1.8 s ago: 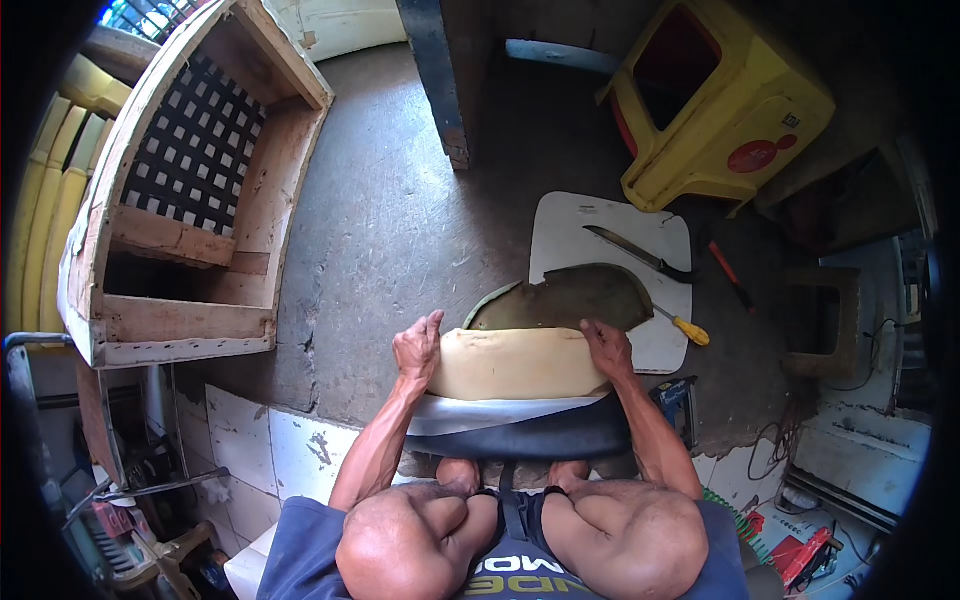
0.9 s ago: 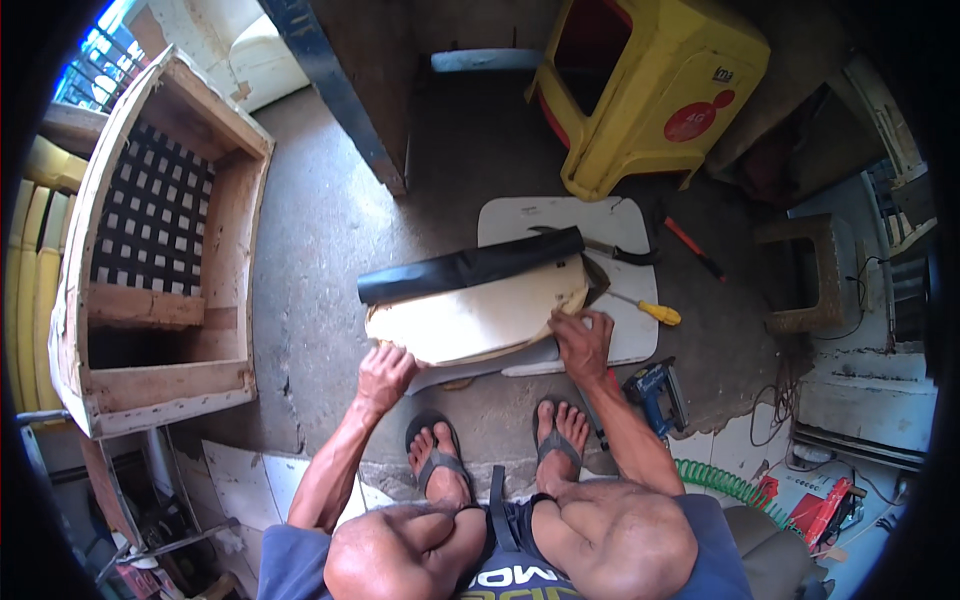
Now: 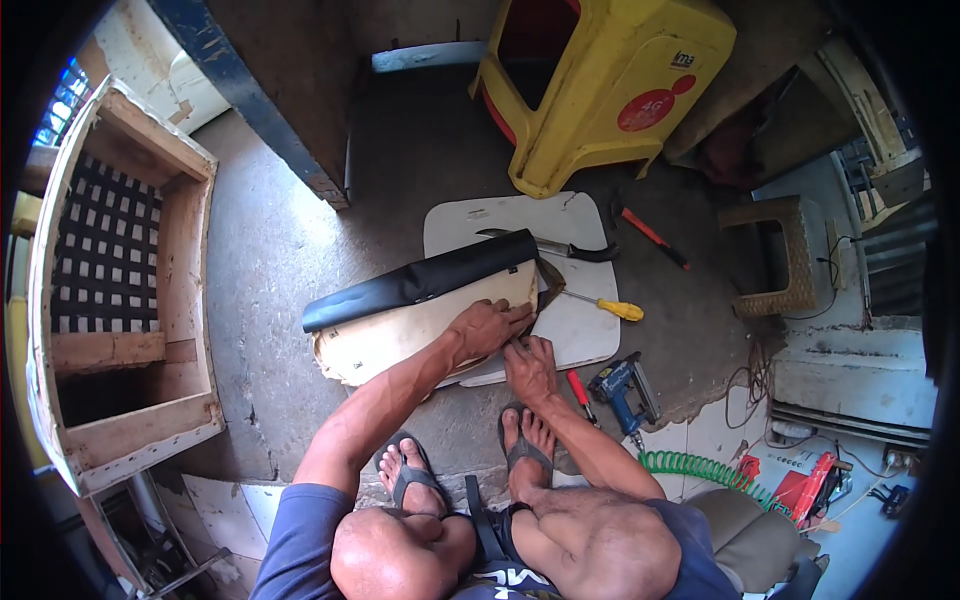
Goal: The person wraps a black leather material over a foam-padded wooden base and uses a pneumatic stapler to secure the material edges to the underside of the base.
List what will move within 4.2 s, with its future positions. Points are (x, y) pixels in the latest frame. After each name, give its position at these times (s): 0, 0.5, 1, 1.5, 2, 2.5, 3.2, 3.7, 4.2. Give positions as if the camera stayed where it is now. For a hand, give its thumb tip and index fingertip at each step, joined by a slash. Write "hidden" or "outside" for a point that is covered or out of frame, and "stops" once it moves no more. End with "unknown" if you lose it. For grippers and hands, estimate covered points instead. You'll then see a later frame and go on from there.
foam-padded wooden base: (425, 322) (413, 330) (418, 326) (418, 329) (416, 333) (417, 329) (424, 329) (494, 298) (496, 290)
black leather sheet: (423, 280) (414, 281) (417, 277) (416, 281) (415, 282) (415, 278) (406, 278) (450, 274) (451, 273)
blue pneumatic stapler: (622, 393) (617, 384) (620, 377) (566, 332) (544, 329) (543, 331) (609, 403) (611, 393) (607, 391)
left hand: (505, 335)/(529, 317) (508, 332)/(513, 320) (504, 327)/(510, 318) (507, 330)/(516, 319) (507, 323)/(512, 314) (506, 322)/(512, 314) (332, 390)/(329, 365) (468, 378)/(469, 369) (487, 375)/(492, 366)
right hand: (509, 359)/(506, 348) (604, 401)/(621, 368) (611, 390)/(630, 369) (565, 349)/(571, 334) (546, 344)/(556, 337) (548, 348)/(556, 336) (613, 422)/(629, 397) (608, 405)/(622, 388) (598, 408)/(613, 389)

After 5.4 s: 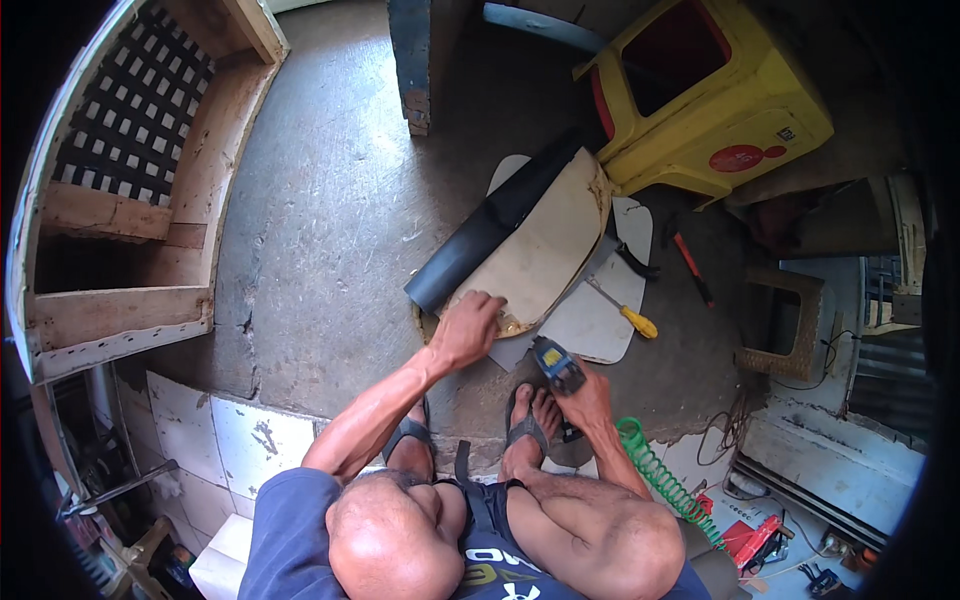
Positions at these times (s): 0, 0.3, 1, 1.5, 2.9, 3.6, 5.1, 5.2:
foam-padded wooden base: (537, 252) (532, 250) (499, 247) (500, 235) (469, 272) (477, 290) (462, 281) (462, 279)
black leather sheet: (489, 222) (492, 223) (479, 209) (478, 201) (484, 373) (467, 308) (459, 313) (459, 311)
blue pneumatic stapler: (557, 366) (622, 399) (622, 417) stops
left hand: (500, 328)/(508, 304) (505, 349)/(522, 326) (426, 331)/(449, 309) (457, 311)/(472, 277) (389, 272)/(405, 249) (431, 335)/(429, 290) (432, 269)/(420, 222) (436, 269)/(426, 222)
right hand: (554, 383)/(566, 365) (610, 411)/(632, 395) (554, 304)/(535, 287) (555, 284)/(535, 269) (533, 375)/(548, 368) (470, 242)/(488, 214) (503, 269)/(505, 229) (503, 268)/(503, 231)

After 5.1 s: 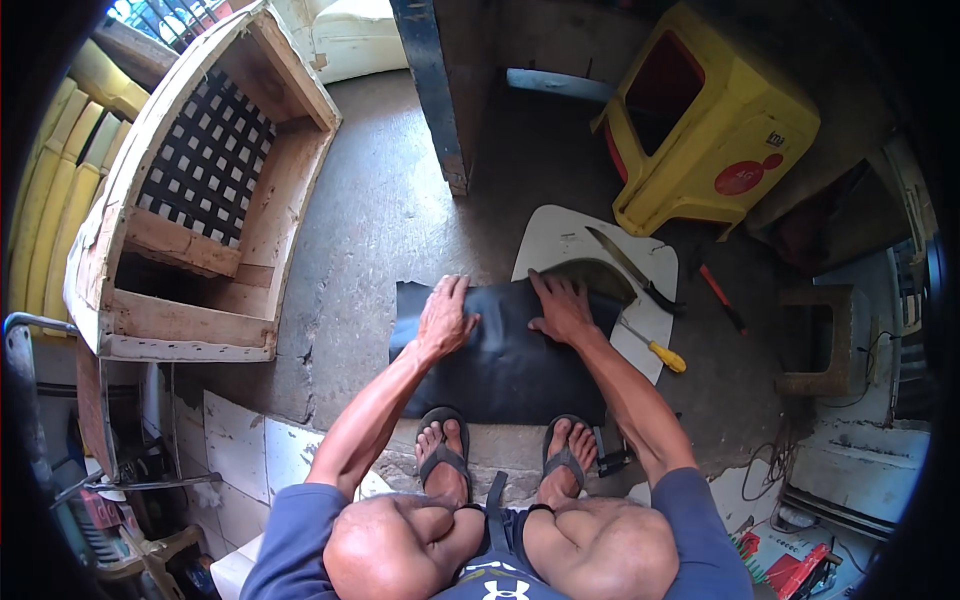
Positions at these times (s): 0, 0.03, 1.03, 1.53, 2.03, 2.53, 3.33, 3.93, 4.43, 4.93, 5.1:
foam-padded wooden base: (504, 327) (504, 325) (503, 367) (502, 369) (504, 377) (505, 377) (485, 378) (496, 386) (526, 315) (533, 319) (537, 318)
black leather sheet: (502, 357) (502, 355) (503, 390) (506, 390) (507, 387) (508, 384) (476, 375) (496, 389) (505, 337) (501, 356) (502, 357)
blue pneumatic stapler: (659, 448) (659, 448) (659, 448) (659, 448) (659, 448) (659, 448) (659, 448) (659, 448) (652, 438) (607, 383) (600, 367)
left hand: (476, 316)/(464, 275) (480, 316)/(470, 275) (476, 369)/(485, 355) (480, 371)/(489, 355) (483, 361)/(485, 349) (482, 354)/(485, 342) (517, 384)/(522, 351) (513, 383)/(507, 368) (552, 342)/(552, 334) (553, 356)/(553, 353) (556, 356)/(555, 354)
right hand: (539, 314)/(539, 278) (539, 313)/(537, 280) (526, 386)/(531, 365) (542, 376)/(532, 352) (542, 367)/(539, 352) (540, 358)/(542, 345) (534, 368)/(547, 357) (543, 346)/(553, 329) (640, 459)/(666, 440) (609, 393)/(615, 414) (595, 369)/(603, 392)

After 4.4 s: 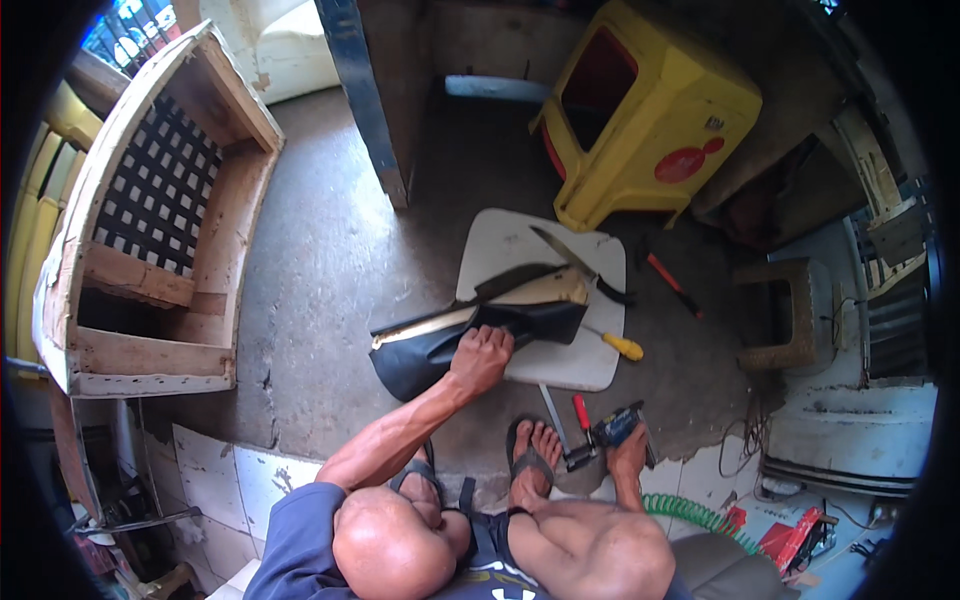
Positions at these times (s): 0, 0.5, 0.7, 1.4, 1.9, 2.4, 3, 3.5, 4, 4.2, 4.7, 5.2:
foam-padded wooden base: (477, 318) (485, 322) (489, 320) (485, 318) (476, 314) (485, 334) (454, 382) (450, 422) (487, 394) (486, 412) (484, 427) (478, 430)
black leather sheet: (458, 342) (456, 362) (457, 362) (453, 363) (476, 317) (479, 350) (455, 404) (448, 458) (480, 453) (478, 460) (475, 473) (472, 472)
blue pneumatic stapler: (619, 427) (564, 379) (555, 364) (534, 359) (623, 382) (634, 446) stops
left hand: (506, 343)/(505, 335) (509, 357)/(508, 354) (512, 356)/(510, 354) (514, 362)/(507, 335) (503, 318)/(493, 307) (441, 328)/(451, 328) (381, 440)/(366, 440) (495, 338)/(457, 224) (479, 327)/(465, 282) (494, 310)/(496, 270) (465, 319)/(479, 274) (512, 328)/(494, 269)
right hand: (610, 449)/(634, 428) (567, 388)/(576, 409) (551, 366)/(562, 388) (534, 361)/(545, 380) (618, 398)/(632, 394) (581, 371)/(598, 340) (506, 400)/(514, 342) (517, 297)/(512, 213) (558, 312)/(588, 286) (573, 309)/(603, 284) (584, 363)/(558, 278) (571, 287)/(571, 274)

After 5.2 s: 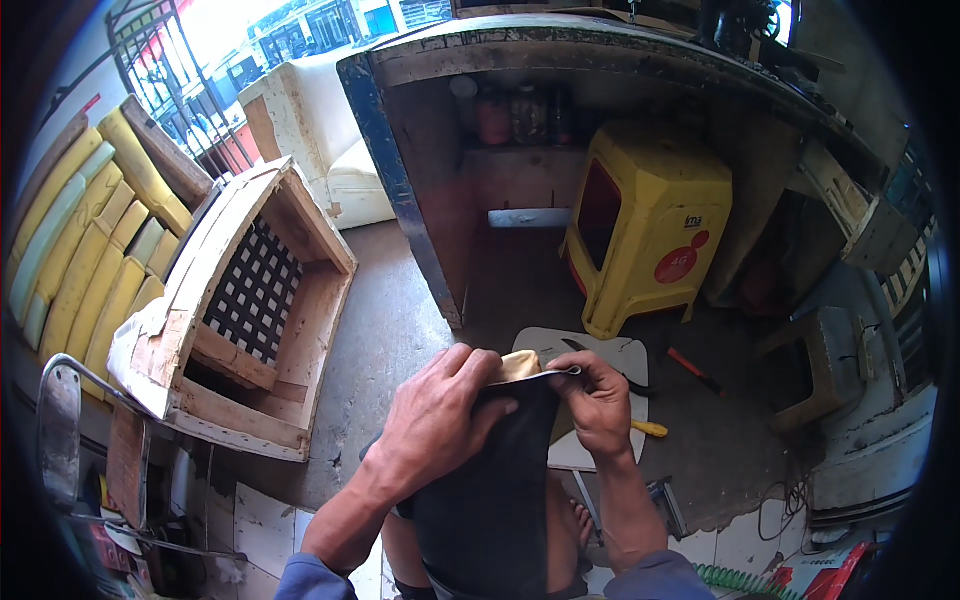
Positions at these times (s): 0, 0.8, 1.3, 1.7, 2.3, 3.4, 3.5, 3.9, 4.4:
foam-padded wooden base: (487, 468) (481, 481) (479, 474) (466, 501) (467, 503) (461, 495) (462, 495) (464, 480) (473, 500)
black leather sheet: (483, 495) (477, 500) (475, 499) (464, 520) (464, 522) (460, 511) (461, 511) (460, 492) (469, 516)
left hand: (507, 404)/(495, 370) (489, 364)/(481, 369) (507, 419)/(487, 359) (498, 439)/(479, 386) (494, 432)/(473, 378) (482, 381)/(465, 380) (481, 378)/(464, 377) (472, 369)/(481, 384) (497, 433)/(484, 401)
right hand: (549, 379)/(549, 371) (526, 360)/(533, 349) (519, 368)/(524, 346) (509, 432)/(494, 383) (514, 406)/(511, 394) (502, 367)/(508, 361) (497, 366)/(505, 360) (488, 372)/(488, 381) (502, 390)/(500, 407)

